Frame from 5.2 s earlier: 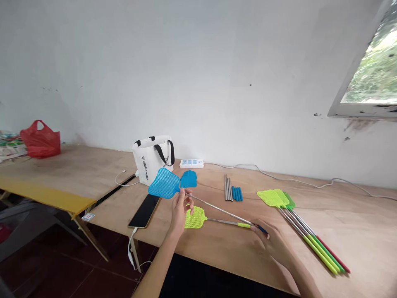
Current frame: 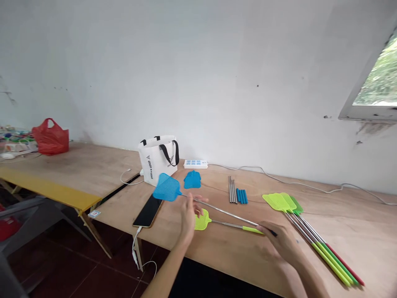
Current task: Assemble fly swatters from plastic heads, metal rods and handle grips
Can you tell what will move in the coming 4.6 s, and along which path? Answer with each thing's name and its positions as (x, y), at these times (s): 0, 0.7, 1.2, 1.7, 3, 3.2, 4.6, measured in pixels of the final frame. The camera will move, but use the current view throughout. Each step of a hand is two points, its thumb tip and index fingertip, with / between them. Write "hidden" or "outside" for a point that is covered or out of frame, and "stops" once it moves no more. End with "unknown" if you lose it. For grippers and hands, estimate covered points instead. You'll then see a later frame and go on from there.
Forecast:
blue fly swatter: (206, 204) (216, 213) (224, 217) stops
lime green fly swatter: (222, 223) (222, 223) (222, 223) (222, 223) (220, 219) (219, 217) (217, 217)
left hand: (193, 193)/(202, 201) (220, 208)/(229, 215) (237, 228)/(238, 238) (234, 234)/(236, 239) (218, 210)/(227, 221) (217, 208)/(224, 219) (212, 207)/(225, 215)
right hand: (257, 228)/(253, 229) (238, 227)/(235, 224) (259, 234)/(240, 220) (244, 229)/(239, 227) (237, 229)/(231, 225) (237, 228)/(232, 226) (244, 229)/(238, 230)

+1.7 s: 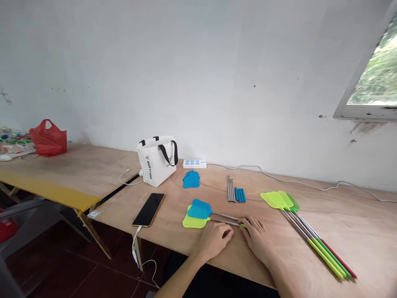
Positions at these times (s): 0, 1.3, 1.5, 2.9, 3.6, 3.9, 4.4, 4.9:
lime green fly swatter: (220, 221) (218, 216) (216, 214) (215, 215) (217, 220) (215, 220) (215, 217) (210, 203)
left hand: (232, 231)/(234, 236) (216, 208)/(225, 220) (215, 207)/(223, 217) (210, 205)/(223, 213) (219, 212)/(224, 217) (207, 210)/(213, 212) (207, 205)/(213, 211) (176, 189)/(180, 195)
right hand: (243, 226)/(238, 225) (235, 226)/(229, 223) (235, 225)/(230, 224) (242, 226)/(236, 228) (228, 229)/(223, 227) (227, 229)/(225, 233) (230, 228)/(226, 231) (272, 224)/(266, 221)

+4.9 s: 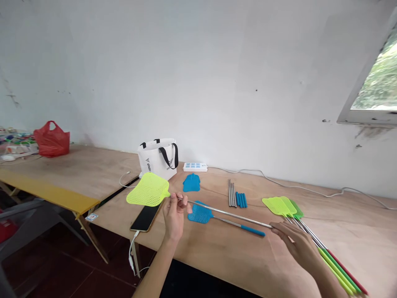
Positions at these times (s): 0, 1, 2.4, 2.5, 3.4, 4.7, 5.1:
lime green fly swatter: (211, 209) (205, 207) (218, 217) (218, 219) (225, 224) (221, 227) (222, 228)
left hand: (176, 194)/(180, 200) (163, 189)/(175, 195) (214, 207)/(223, 214) (214, 208)/(225, 217) (226, 217)/(234, 227) (228, 234)/(225, 244) (227, 235)/(225, 245)
right hand: (276, 233)/(269, 229) (288, 235)/(282, 230) (237, 234)/(232, 236) (236, 234)/(230, 233) (236, 233)/(230, 235) (245, 236)/(235, 231) (233, 240)/(227, 238)

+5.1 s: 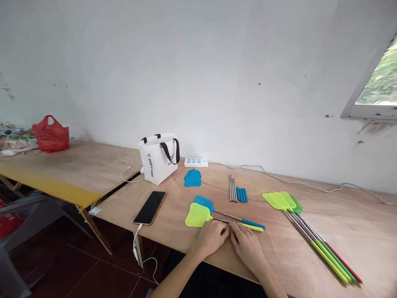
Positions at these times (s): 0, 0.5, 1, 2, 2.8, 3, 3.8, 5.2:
blue fly swatter: (226, 214) (226, 214) (226, 214) (226, 214) (226, 214) (226, 214) (226, 214) (276, 213)
lime green fly swatter: (222, 221) (222, 221) (222, 221) (222, 221) (222, 221) (222, 221) (222, 221) (272, 212)
right hand: (233, 232)/(227, 230) (233, 233)/(227, 233) (233, 233)/(228, 234) (233, 233)/(227, 234) (232, 233)/(227, 233) (233, 233)/(227, 233) (232, 233)/(227, 233) (281, 218)/(276, 219)

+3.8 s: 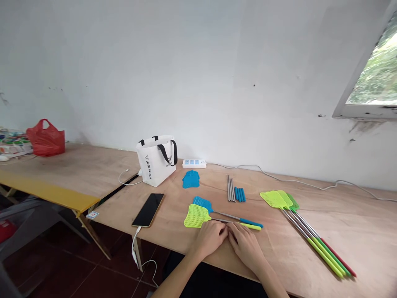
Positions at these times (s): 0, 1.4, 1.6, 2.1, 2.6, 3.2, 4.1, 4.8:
blue fly swatter: (224, 214) (273, 211) (289, 218) (291, 220) (293, 221) (299, 221) (308, 230) (308, 230)
lime green fly swatter: (221, 221) (270, 210) (283, 220) (284, 220) (283, 222) (294, 220) (299, 227) (299, 227)
pile of green fly swatters: (305, 230) (305, 230) (305, 230) (305, 230) (302, 224) (306, 223) (320, 232) (320, 232)
left hand: (226, 228)/(225, 237) (228, 227)/(225, 240) (228, 227)/(224, 240) (228, 227)/(224, 240) (228, 227)/(224, 240) (227, 227)/(222, 240) (228, 228)/(225, 239) (210, 200)/(207, 199)
right hand: (231, 232)/(226, 233) (278, 217)/(274, 217) (293, 226)/(290, 231) (289, 227)/(290, 223) (292, 226)/(296, 218) (301, 226)/(299, 220) (255, 229)/(254, 218) (255, 218)/(258, 226)

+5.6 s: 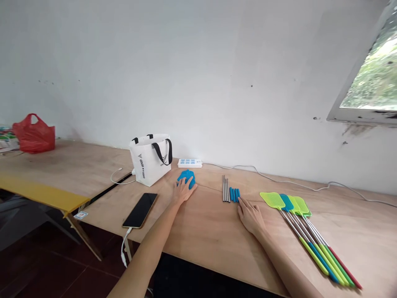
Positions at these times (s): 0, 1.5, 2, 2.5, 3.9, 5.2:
pair of blue swatter heads: (187, 179) (188, 215) (178, 216) stops
blue handle grip: (238, 195) (245, 198) (252, 220) (252, 222) (254, 221) (250, 218)
blue handle grip: (236, 195) (243, 198) (249, 221) (250, 223) (252, 223) (253, 224)
metal rod: (223, 189) (223, 189) (223, 189) (223, 189) (219, 223) (215, 224)
metal rod: (225, 189) (225, 189) (225, 189) (225, 189) (220, 221) (211, 222)
left hand: (196, 185)/(192, 178) (200, 220)/(203, 217) (206, 217)/(208, 207) (233, 212)/(230, 200) (214, 221)/(217, 219) (214, 224)/(216, 221)
right hand: (241, 207)/(237, 199) (247, 208)/(242, 207) (253, 234)/(249, 236) (254, 233)/(248, 225) (262, 232)/(256, 225) (257, 225)/(255, 226)

